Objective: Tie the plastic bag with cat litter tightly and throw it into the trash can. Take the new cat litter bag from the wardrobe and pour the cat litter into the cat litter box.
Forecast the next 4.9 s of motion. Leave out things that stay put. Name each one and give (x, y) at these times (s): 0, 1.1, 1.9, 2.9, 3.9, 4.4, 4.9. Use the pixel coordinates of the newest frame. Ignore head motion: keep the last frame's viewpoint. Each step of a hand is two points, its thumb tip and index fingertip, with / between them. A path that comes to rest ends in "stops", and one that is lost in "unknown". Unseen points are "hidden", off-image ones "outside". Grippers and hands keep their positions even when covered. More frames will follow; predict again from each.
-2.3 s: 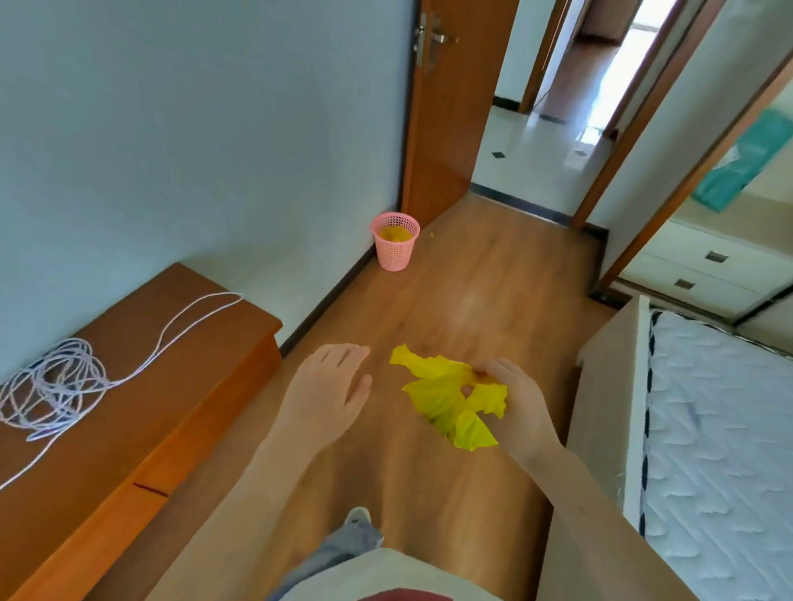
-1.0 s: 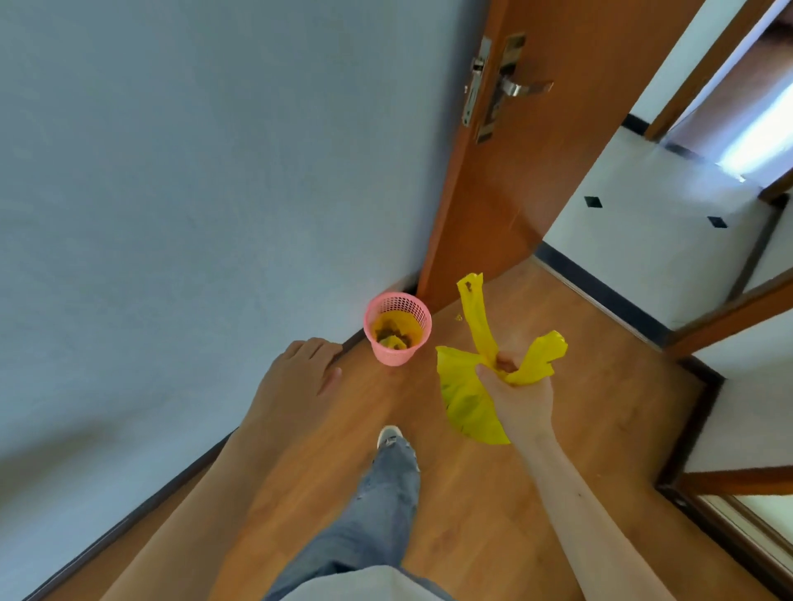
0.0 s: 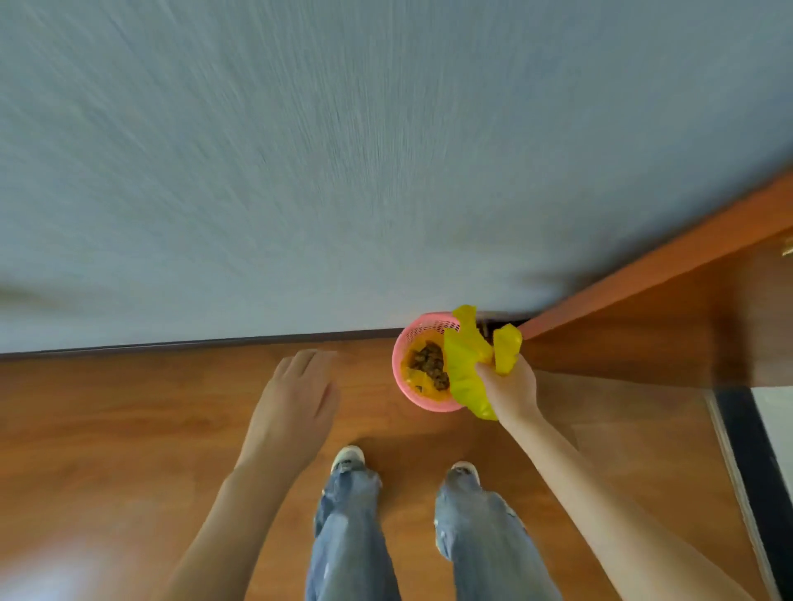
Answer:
yellow plastic bag: (472, 364) (435, 361) (444, 368) stops
left hand: (330, 381)/(337, 360) (406, 355)/(409, 345) (416, 340)/(417, 321) unknown
right hand: (481, 365)/(489, 364) (439, 362)/(439, 357) (443, 338)/(449, 326) unknown

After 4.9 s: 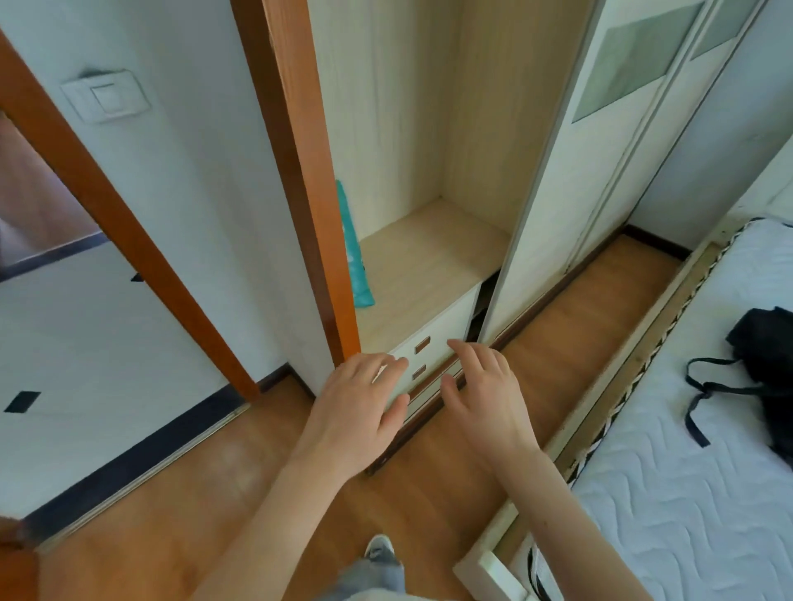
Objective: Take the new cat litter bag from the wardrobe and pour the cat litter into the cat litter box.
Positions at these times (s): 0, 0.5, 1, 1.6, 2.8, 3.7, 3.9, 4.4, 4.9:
teal cat litter bag: (356, 254) (356, 254) (356, 254) (356, 254) (320, 233) (380, 254) (388, 256) (390, 250) (388, 238)
left hand: (406, 398)/(405, 367) (433, 286)/(431, 284) (429, 212)/(417, 218) (366, 195)/(349, 186) (356, 210)/(336, 206) (379, 228)/(356, 227) (376, 238)/(371, 244) (362, 237)/(352, 242) (413, 238)/(393, 193)
right hand: (445, 372)/(449, 341) (461, 265)/(464, 249) (461, 205)/(452, 197) (379, 174)/(367, 160) (341, 193)/(336, 194) (440, 230)/(434, 225) (439, 226)/(439, 222) (433, 212)/(433, 206) (429, 212)/(429, 208)

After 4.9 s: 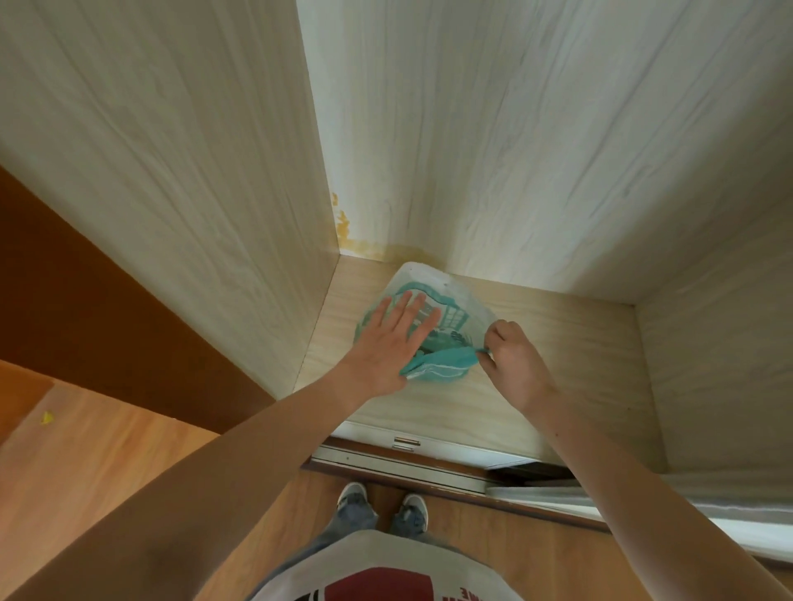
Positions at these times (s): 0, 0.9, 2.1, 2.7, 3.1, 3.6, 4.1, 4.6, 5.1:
teal cat litter bag: (434, 328) (415, 356) (282, 532) outside outside outside outside hidden hidden
left hand: (414, 375)/(435, 303) (394, 339)/(386, 342) (239, 539)/(194, 496) outside outside unknown
right hand: (485, 359)/(487, 355) (458, 349)/(454, 343) (269, 472)/(289, 469) outside outside outside unknown

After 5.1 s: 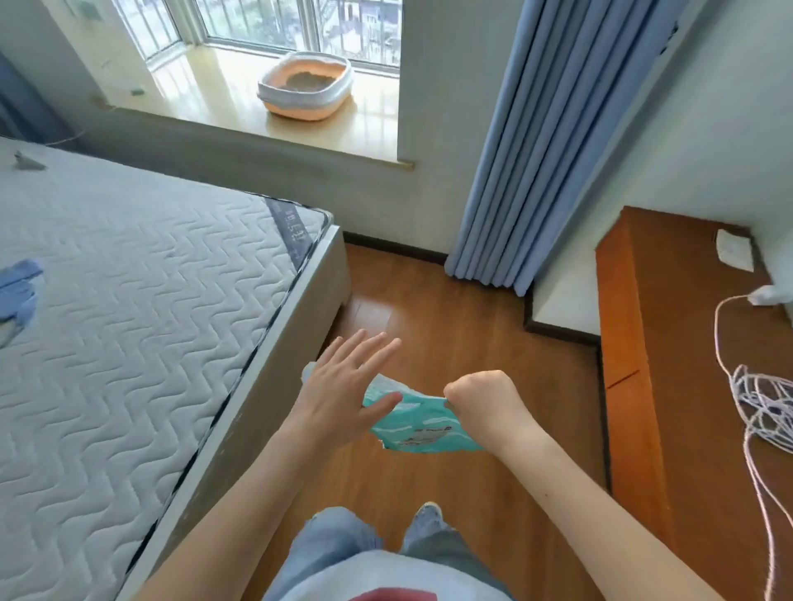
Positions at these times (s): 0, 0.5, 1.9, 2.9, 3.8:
teal cat litter bag: (415, 420) (426, 280) (365, 63) outside outside
left hand: (400, 389)/(399, 336) (399, 234)/(393, 212) (343, 57)/(339, 56) outside outside
right hand: (462, 409)/(457, 405) (444, 250)/(447, 257) (369, 41)/(374, 49) outside outside

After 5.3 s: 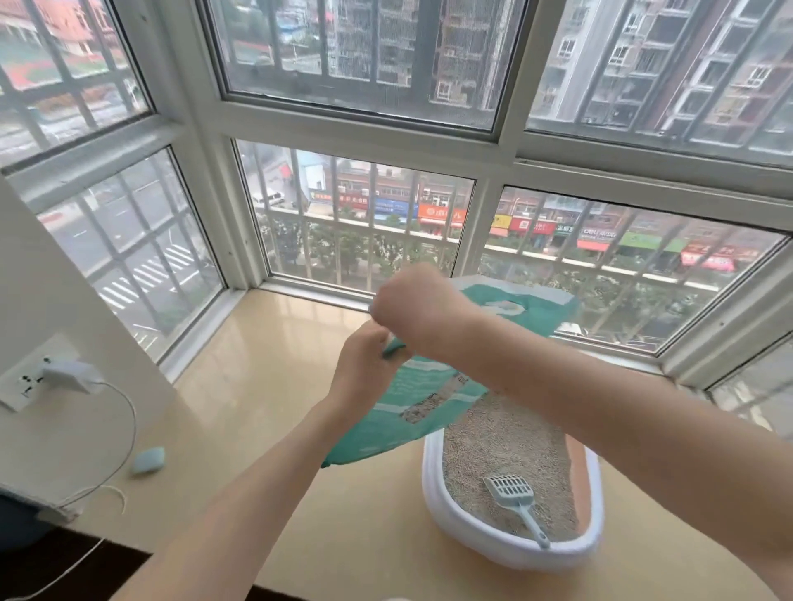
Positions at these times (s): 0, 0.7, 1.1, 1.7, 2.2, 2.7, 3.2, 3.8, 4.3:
teal cat litter bag: (434, 382) (439, 379) (456, 400) (462, 408) (460, 402) (456, 396) (446, 388) (453, 388) (454, 385)
left hand: (401, 348)/(389, 361) (387, 388)/(379, 412) (400, 393)/(391, 413) (373, 430)/(369, 441) (386, 372)/(376, 383) (394, 349)/(387, 356) (397, 335)/(403, 346) (416, 322)/(429, 333) (421, 317)/(432, 327)
right hand: (413, 304)/(410, 323) (443, 314)/(453, 315) (460, 351)/(459, 358) (465, 364)/(468, 375) (487, 362)/(486, 372) (481, 364)/(494, 376) (479, 365)/(487, 376) (488, 369)/(489, 380) (489, 363)/(504, 380)

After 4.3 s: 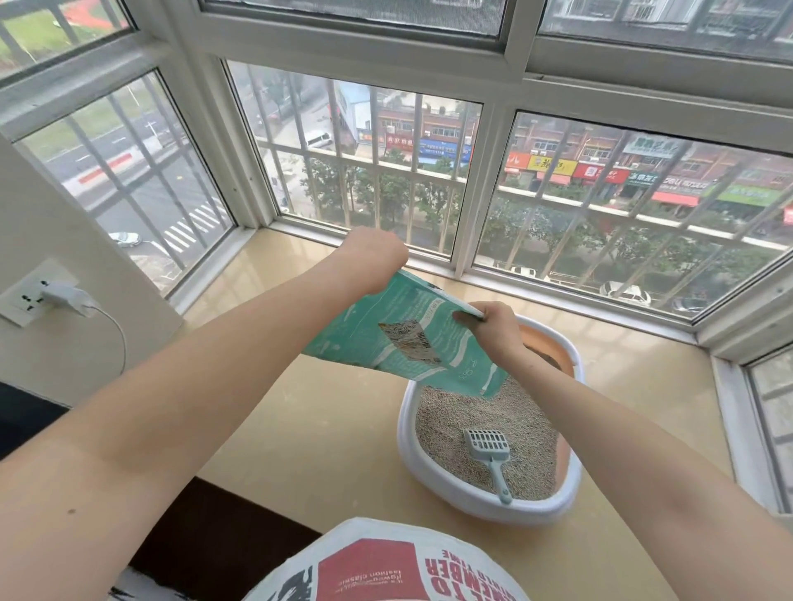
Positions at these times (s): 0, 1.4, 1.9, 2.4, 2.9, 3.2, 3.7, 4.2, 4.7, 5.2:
teal cat litter bag: (406, 335) (404, 329) (403, 354) (393, 350) (389, 355) (384, 364) (372, 366) (376, 369) (349, 368) (323, 394)
left hand: (370, 259)/(376, 270) (361, 260)/(363, 270) (325, 320)/(318, 326) (294, 357)/(295, 366) (374, 325)/(376, 334) (358, 343)/(350, 358) (383, 316)/(372, 336) (370, 331)/(357, 353) (337, 316)/(334, 318) (275, 357)/(267, 364)
right hand: (456, 315)/(470, 335) (454, 308)/(459, 325) (424, 318)/(439, 328) (390, 318)/(402, 315) (399, 319)/(406, 322) (441, 307)/(451, 308) (392, 292)/(390, 301) (419, 318)/(436, 315) (378, 316)/(392, 315) (394, 333)/(398, 344)

